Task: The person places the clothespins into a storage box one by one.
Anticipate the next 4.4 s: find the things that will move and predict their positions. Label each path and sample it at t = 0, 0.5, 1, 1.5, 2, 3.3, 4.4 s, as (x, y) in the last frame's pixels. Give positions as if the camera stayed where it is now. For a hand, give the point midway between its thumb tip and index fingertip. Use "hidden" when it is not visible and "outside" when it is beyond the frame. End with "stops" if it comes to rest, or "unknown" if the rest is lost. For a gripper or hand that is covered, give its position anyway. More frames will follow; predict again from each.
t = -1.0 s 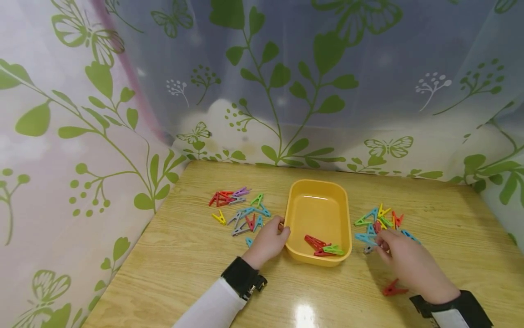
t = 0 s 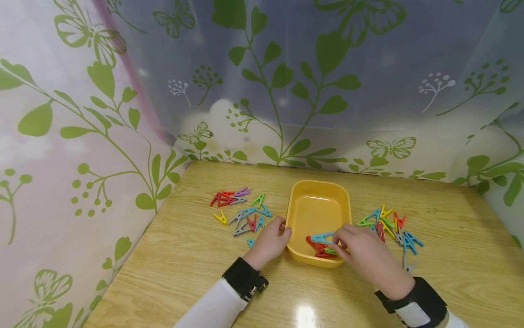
light blue clothespin: (322, 239) (324, 250) (327, 252) (332, 254) stops
gray clothespin: (373, 249) (373, 249) (373, 249) (373, 249) (373, 249) (373, 249) (361, 225)
right hand: (329, 243) (326, 249) (327, 250) (337, 239) (371, 222) (376, 244) (368, 226)

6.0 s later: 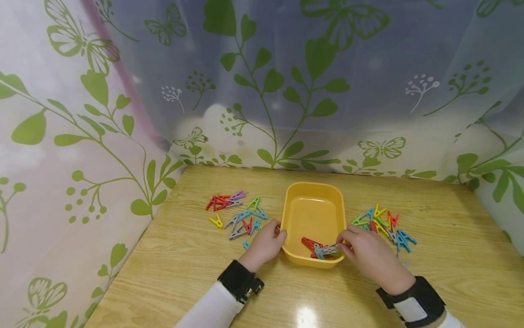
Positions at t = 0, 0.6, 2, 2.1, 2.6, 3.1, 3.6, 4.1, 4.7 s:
light blue clothespin: (366, 233) (366, 233) (366, 233) (366, 233) (365, 239) (367, 215) (336, 235) (329, 245) (320, 239)
right hand: (334, 243) (343, 233) (369, 240) (369, 239) (371, 239) (373, 220) (344, 237) (339, 242) (337, 242)

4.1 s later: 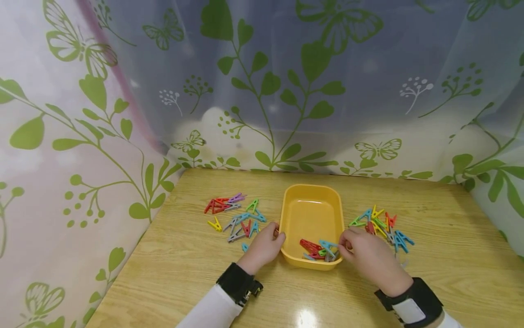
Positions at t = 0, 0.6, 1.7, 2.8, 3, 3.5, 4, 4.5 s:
light blue clothespin: (327, 246) (318, 240) stops
gray clothespin: (398, 268) (398, 268) (398, 268) (404, 265) (403, 263) (358, 235) (332, 249) (336, 252)
right hand: (337, 243) (335, 243) (375, 230) (391, 248) (388, 245) (350, 227) (328, 241) (333, 247)

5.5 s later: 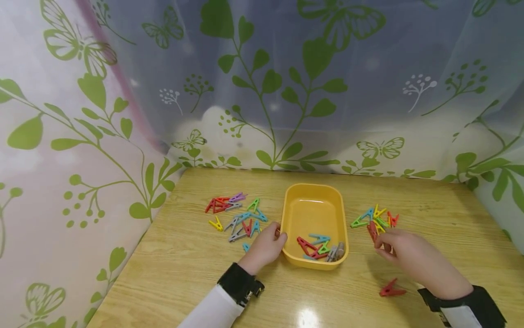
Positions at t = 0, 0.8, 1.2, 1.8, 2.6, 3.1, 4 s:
red clothespin: (391, 290) (391, 290) (385, 282) (353, 233) (323, 249) (313, 252) (313, 252)
right hand: (370, 248) (385, 276) (383, 270) (356, 230) (325, 243) (324, 241) (367, 217)

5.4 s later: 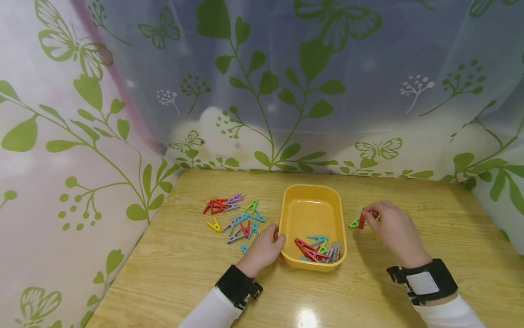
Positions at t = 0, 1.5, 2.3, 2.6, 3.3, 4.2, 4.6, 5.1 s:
red clothespin: (363, 220) (323, 250) stops
green clothespin: (379, 223) (379, 223) (379, 223) (379, 223) (379, 223) (380, 221) (378, 213) (341, 216)
right hand: (359, 213) (321, 250) (347, 222) (371, 220) (382, 229) (383, 223) (377, 216) (344, 219)

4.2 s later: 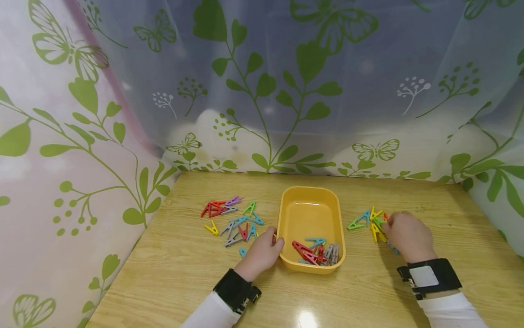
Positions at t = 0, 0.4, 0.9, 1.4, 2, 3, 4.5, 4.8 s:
green clothespin: (378, 222) (376, 214) (339, 218) (320, 240) (322, 244) (309, 242) stops
yellow clothespin: (377, 232) (377, 232) (377, 232) (377, 232) (377, 232) (377, 232) (371, 223) (361, 215)
right hand: (381, 224) (375, 218) (342, 221) (324, 239) (324, 243) (367, 226) (374, 233) (366, 224)

